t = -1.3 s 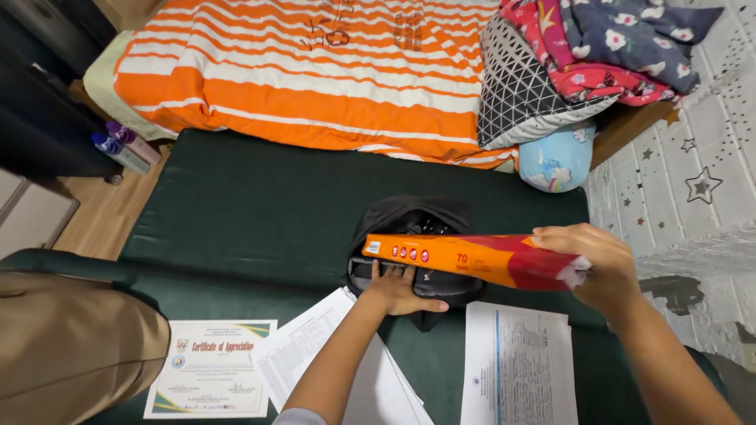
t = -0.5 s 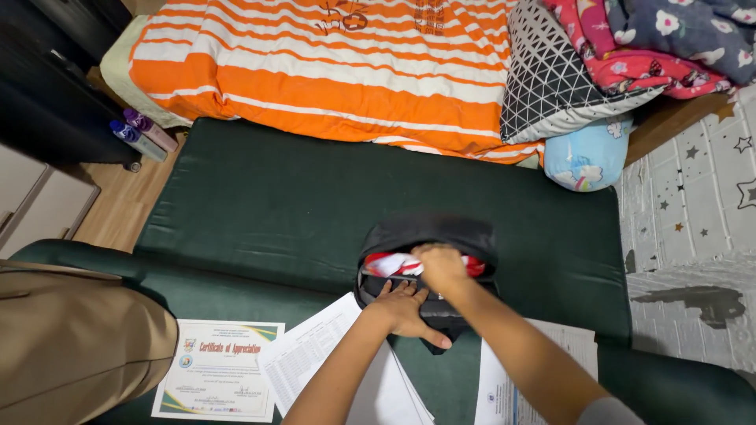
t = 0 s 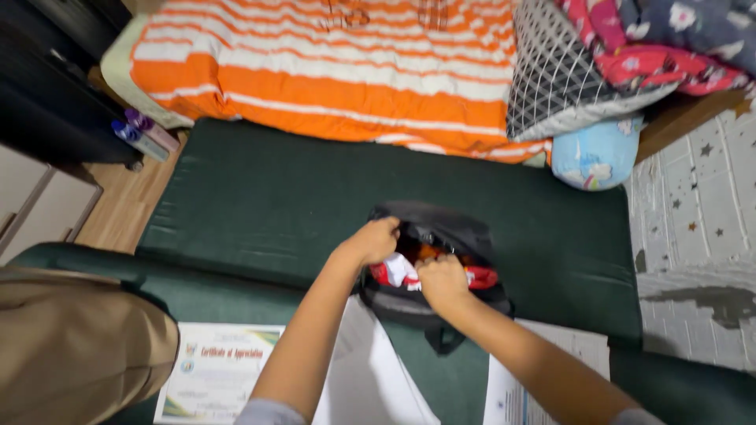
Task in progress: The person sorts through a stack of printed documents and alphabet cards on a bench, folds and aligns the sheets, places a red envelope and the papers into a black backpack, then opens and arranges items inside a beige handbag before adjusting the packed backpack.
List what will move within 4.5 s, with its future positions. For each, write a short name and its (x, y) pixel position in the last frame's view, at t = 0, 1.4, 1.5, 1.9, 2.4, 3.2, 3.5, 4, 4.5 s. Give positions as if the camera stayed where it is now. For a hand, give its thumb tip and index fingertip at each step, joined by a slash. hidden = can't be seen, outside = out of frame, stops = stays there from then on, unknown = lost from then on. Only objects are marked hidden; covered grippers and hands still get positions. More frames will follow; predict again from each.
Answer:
red and orange paper packet: (428, 274) (445, 280) stops
stack of white printed sheets: (360, 372) outside outside outside (426, 358) (392, 278) (393, 299) (413, 257) (435, 245)
left hand: (395, 232)/(398, 224) outside outside outside/(349, 415) (390, 402)/(382, 371) (454, 304)/(442, 274) (436, 298)/(430, 276) (392, 261)/(398, 251) (412, 245)/(415, 243)
right hand: (422, 274)/(422, 271) outside/(393, 407) outside/(414, 416) (425, 420)/(421, 407) (482, 398)/(469, 352) (490, 257)/(466, 245) (452, 281)/(435, 270) (457, 262)/(452, 248) (474, 267)/(465, 257)

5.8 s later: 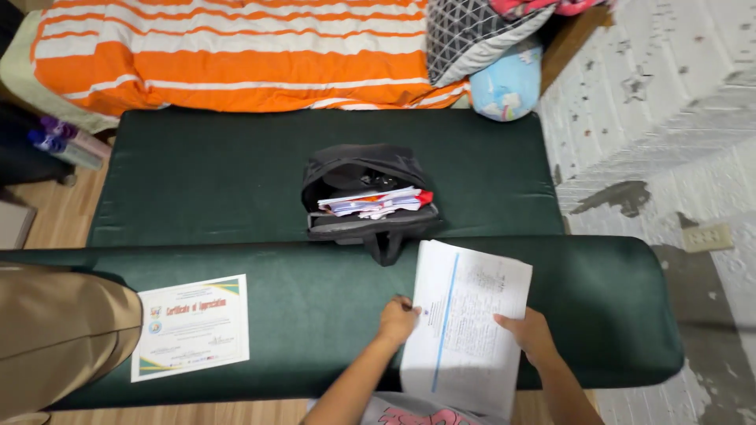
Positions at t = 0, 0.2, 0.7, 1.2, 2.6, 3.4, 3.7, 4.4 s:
red and orange paper packet: (378, 205) (378, 205) (378, 205) (378, 205) (378, 205) (378, 205) (378, 205) (369, 175)
stack of blue-striped documents: (468, 328) (465, 309) (390, 282) (405, 294) (454, 305) (440, 261) (417, 303) (523, 154)
certificate of appreciation: (191, 326) (191, 326) (191, 326) (191, 326) (363, 279) (417, 300) (437, 252) (484, 141)
left hand: (421, 308)/(410, 305) (416, 314)/(414, 313) (343, 294)/(339, 289) (341, 295)/(351, 296) (377, 350)/(378, 330) (402, 308)/(386, 282) (377, 302)/(374, 283) (356, 210)/(362, 173)
right hand: (498, 317)/(505, 314) (511, 309)/(509, 305) (525, 250)/(511, 242) (445, 283)/(443, 270) (480, 303)/(482, 294) (471, 297)/(469, 281) (447, 279)/(445, 269) (475, 169)/(463, 157)

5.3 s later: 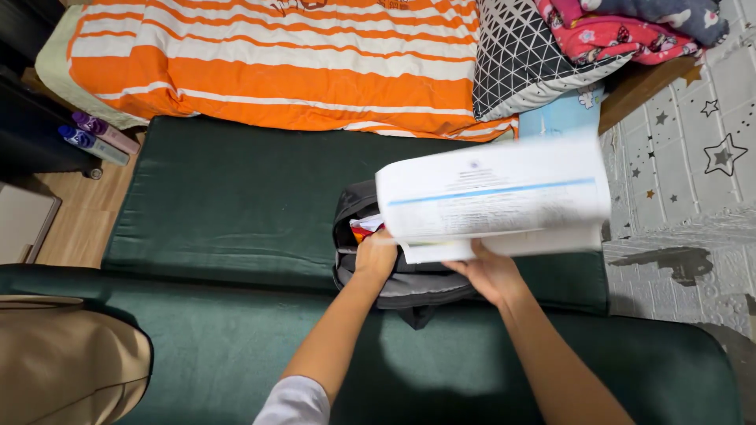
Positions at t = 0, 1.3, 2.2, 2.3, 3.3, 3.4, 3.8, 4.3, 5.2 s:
red and orange paper packet: (366, 231) (415, 261) (415, 261) (415, 261) (415, 261) (415, 261) (415, 261) (419, 255) hidden
stack of blue-striped documents: (494, 198) (414, 261) (411, 270) (410, 268) (401, 263) (413, 270) (413, 270) (414, 260) hidden
black Acer backpack: (396, 260) (396, 260) (396, 260) (396, 260) (396, 260) (396, 260) (411, 259) (412, 252) (310, 414)
left hand: (393, 236)/(397, 231) (382, 268)/(380, 258) (371, 270)/(369, 267) (367, 272)/(370, 266) (365, 272)/(373, 263) (337, 266)/(338, 259) (349, 262)/(335, 251) (368, 203)/(377, 188) outside
right hand: (479, 237)/(468, 222) (448, 269)/(456, 240) (460, 274)/(449, 269) (460, 277)/(451, 273) (434, 275)/(427, 263) (469, 261)/(463, 257) (474, 265)/(463, 265) (455, 282)/(455, 272) (418, 325)/(405, 308)

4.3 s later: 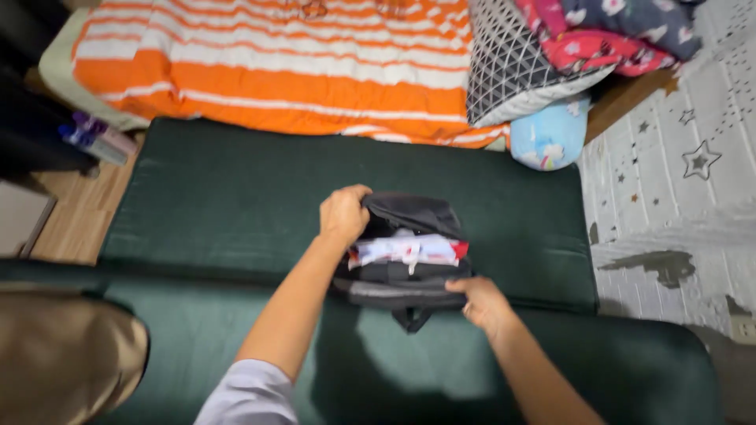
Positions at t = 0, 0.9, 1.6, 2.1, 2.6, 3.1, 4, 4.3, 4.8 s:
black Acer backpack: (404, 253) (307, 423) (335, 367) (342, 370) (338, 378) (367, 384) (350, 413) (354, 417) (365, 408)
left hand: (359, 206)/(368, 191) outside outside outside outside outside outside outside outside
right hand: (447, 280)/(448, 271) (413, 323)/(399, 307) (358, 271)/(338, 265) (339, 273)/(323, 265) (397, 266)/(391, 269) (449, 313)/(441, 303) (509, 404)/(502, 397) outside outside

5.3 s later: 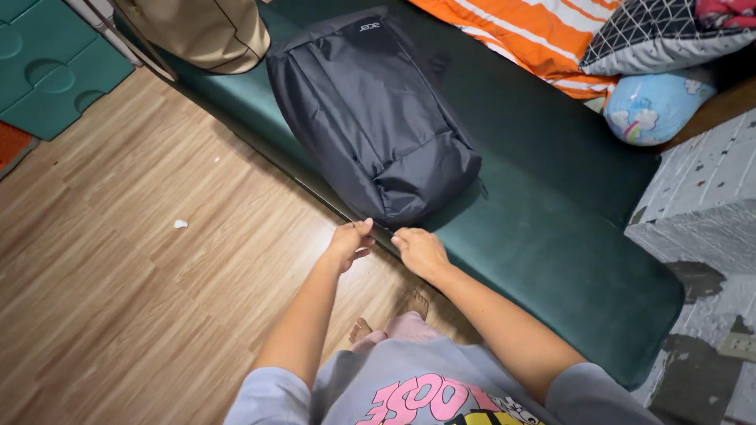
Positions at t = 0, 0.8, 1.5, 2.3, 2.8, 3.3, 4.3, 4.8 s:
black Acer backpack: (372, 118) (354, 119) (361, 133) (373, 134) (426, 171) (420, 172) stops
beige handbag: (195, 29) (195, 29) (195, 29) (195, 29) (195, 29) (195, 29) outside (256, 27)
left hand: (372, 220)/(372, 229) (292, 206)/(302, 211) (325, 165)/(313, 189) outside/(296, 12) (329, 80)/(306, 98) outside outside outside
right hand: (394, 237)/(396, 236) (432, 216)/(439, 202) (449, 112)/(467, 79) (470, 186)/(437, 185) (545, 188)/(521, 194) (560, 73)/(585, 75) outside (315, 5)/outside

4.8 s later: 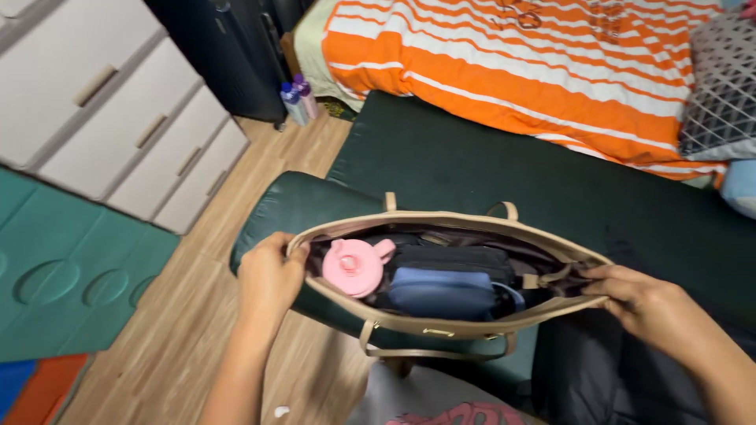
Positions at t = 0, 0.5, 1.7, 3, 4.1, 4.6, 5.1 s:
black Acer backpack: (626, 360) (626, 360) (626, 360) (626, 360) (626, 360) (665, 399) (628, 374)
beige handbag: (443, 281) (435, 282) (422, 264) (454, 284) (462, 275) (443, 273) (443, 273)
left hand: (303, 241)/(297, 241) (496, 288)/(490, 279) (568, 276)/(554, 261) (357, 311)/(347, 272) (363, 263)/(374, 217) (567, 349)/(544, 357) (589, 394)/(571, 397)
right hand: (599, 306)/(586, 288) (572, 257)/(573, 244) (591, 274)/(598, 244) (562, 341)/(565, 297) (633, 337)/(672, 317) outside outside

